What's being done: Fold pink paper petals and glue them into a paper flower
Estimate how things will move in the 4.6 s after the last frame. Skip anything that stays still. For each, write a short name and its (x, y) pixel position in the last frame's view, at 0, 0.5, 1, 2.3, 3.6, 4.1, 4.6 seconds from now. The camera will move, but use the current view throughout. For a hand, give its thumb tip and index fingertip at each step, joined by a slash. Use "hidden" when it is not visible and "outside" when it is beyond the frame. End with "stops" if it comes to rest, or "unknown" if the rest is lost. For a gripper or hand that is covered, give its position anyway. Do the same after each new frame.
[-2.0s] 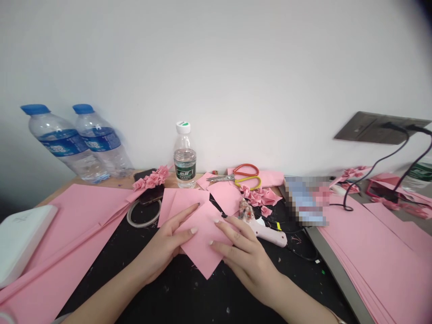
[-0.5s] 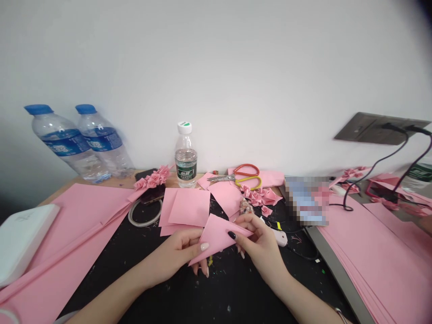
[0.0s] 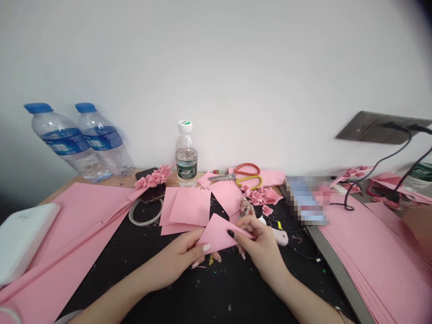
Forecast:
pink paper square: (218, 235) (218, 236) (218, 233) (215, 244) (223, 231) (219, 241) (219, 243)
left hand: (213, 244)/(222, 252) (214, 249)/(218, 254) (214, 249)/(217, 252) (220, 266)/(221, 276) (202, 226)/(212, 233) (213, 241)/(213, 239) (217, 248)/(223, 258)
right hand: (231, 230)/(236, 231) (230, 231)/(236, 234) (229, 237)/(235, 229) (227, 239)/(234, 261) (242, 228)/(247, 259) (236, 252)/(221, 240) (228, 240)/(224, 238)

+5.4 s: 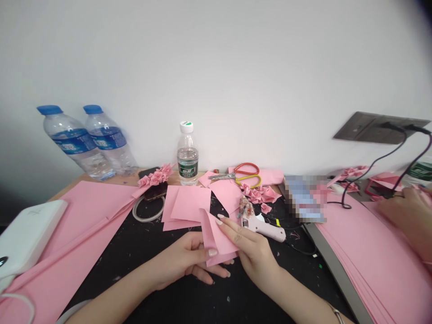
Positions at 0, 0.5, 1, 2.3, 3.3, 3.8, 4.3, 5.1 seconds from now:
pink paper square: (217, 239) (217, 238) (215, 240) (224, 252) (225, 241) (229, 233) (227, 230) (221, 218)
left hand: (219, 250)/(228, 248) (215, 244)/(226, 247) (217, 244)/(226, 246) (217, 247)/(224, 261) (222, 245)/(223, 249) (228, 231)/(228, 240) (224, 227)/(225, 245) (216, 216)/(218, 236)
right hand: (237, 240)/(219, 223) (233, 242)/(213, 227) (231, 244)/(209, 232) (227, 237)/(240, 249) (228, 230)/(237, 244) (234, 224)/(244, 238) (234, 224)/(240, 240) (231, 225)/(233, 245)

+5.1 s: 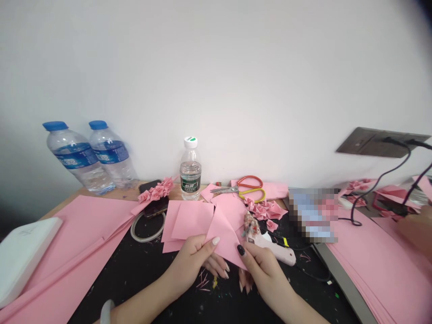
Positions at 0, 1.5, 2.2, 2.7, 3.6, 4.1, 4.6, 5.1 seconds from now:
pink paper square: (225, 239) (230, 259) (235, 267) (237, 269) (238, 270) (236, 268) (234, 258) (227, 262)
left hand: (220, 238)/(222, 260) (220, 241)/(211, 264) (225, 251)/(222, 267) (228, 254)/(226, 266) (227, 256)/(228, 266) (226, 254)/(225, 267) (227, 248)/(230, 250) (241, 279)/(243, 290)
right hand: (237, 247)/(240, 271) (231, 256)/(236, 268) (229, 259)/(227, 265) (229, 259)/(228, 266) (229, 258)/(226, 260) (229, 257)/(228, 260) (236, 247)/(245, 259) (233, 252)/(243, 268)

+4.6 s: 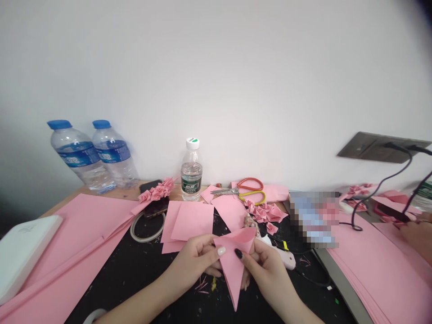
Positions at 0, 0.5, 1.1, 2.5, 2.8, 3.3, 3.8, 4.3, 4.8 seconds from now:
pink paper square: (234, 261) (226, 265) (228, 264) (230, 265) (231, 261) (252, 234) (239, 245) (229, 246) (236, 258)
left hand: (227, 250)/(229, 252) (240, 282)/(242, 294) (236, 293)/(242, 295) (231, 296)/(231, 301) (236, 287)/(232, 307) (227, 257)/(224, 256) (227, 251)/(236, 268) (218, 272)/(225, 272) (223, 261)/(232, 254)
right hand: (236, 250)/(245, 262) (233, 255)/(243, 272) (240, 247)/(241, 262) (237, 256)/(243, 272) (242, 255)/(250, 283) (259, 233)/(265, 271) (246, 242)/(250, 268) (247, 246)/(241, 248) (244, 248)/(235, 242)

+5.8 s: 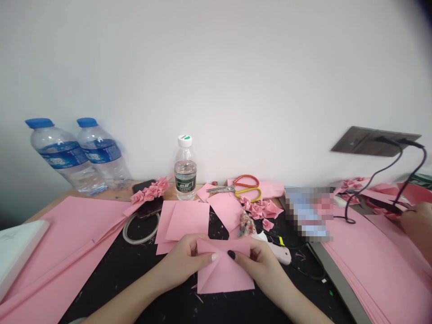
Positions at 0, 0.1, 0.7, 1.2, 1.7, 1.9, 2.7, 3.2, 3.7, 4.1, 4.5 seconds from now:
pink paper square: (225, 265) (225, 264) (225, 267) (223, 259) (224, 254) (224, 253) (223, 249) stops
left hand: (219, 254)/(220, 251) (219, 254)/(218, 251) (209, 251)/(217, 246) (219, 255)/(221, 243) (218, 252)/(221, 238) (218, 252)/(220, 237) stops
right hand: (229, 251)/(222, 250) (229, 252)/(222, 251) (243, 254)/(234, 246) (230, 256)/(225, 241) (233, 252)/(230, 236) (231, 254)/(232, 234) (229, 253)/(230, 235) (229, 252)/(230, 236) (231, 251)/(230, 237) (232, 248)/(231, 237) (234, 245)/(233, 234)

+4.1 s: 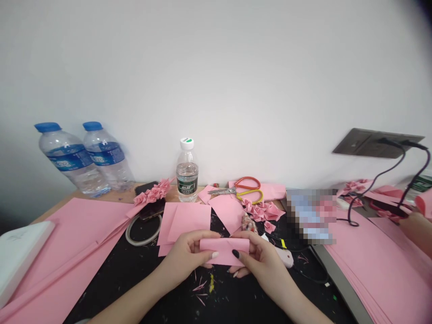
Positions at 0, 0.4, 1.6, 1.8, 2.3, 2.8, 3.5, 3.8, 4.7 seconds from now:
pink paper square: (225, 251) (224, 250) (222, 245) (223, 245) (223, 246) (222, 250) (225, 274) (229, 282) (227, 268)
left hand: (218, 253)/(221, 237) (219, 253)/(220, 237) (218, 250)/(218, 233) (218, 249)/(218, 232) (218, 250)/(218, 231) (223, 251)/(220, 252) (221, 277)/(226, 286) (226, 280)/(226, 285) (223, 265)/(222, 271)
right hand: (233, 251)/(232, 239) (235, 247)/(235, 237) (236, 245)/(238, 248) (236, 244)/(239, 248) (235, 245)/(238, 248) (235, 248)/(238, 252) (232, 273)/(228, 280) (233, 268)/(238, 286) (242, 248)/(261, 268)

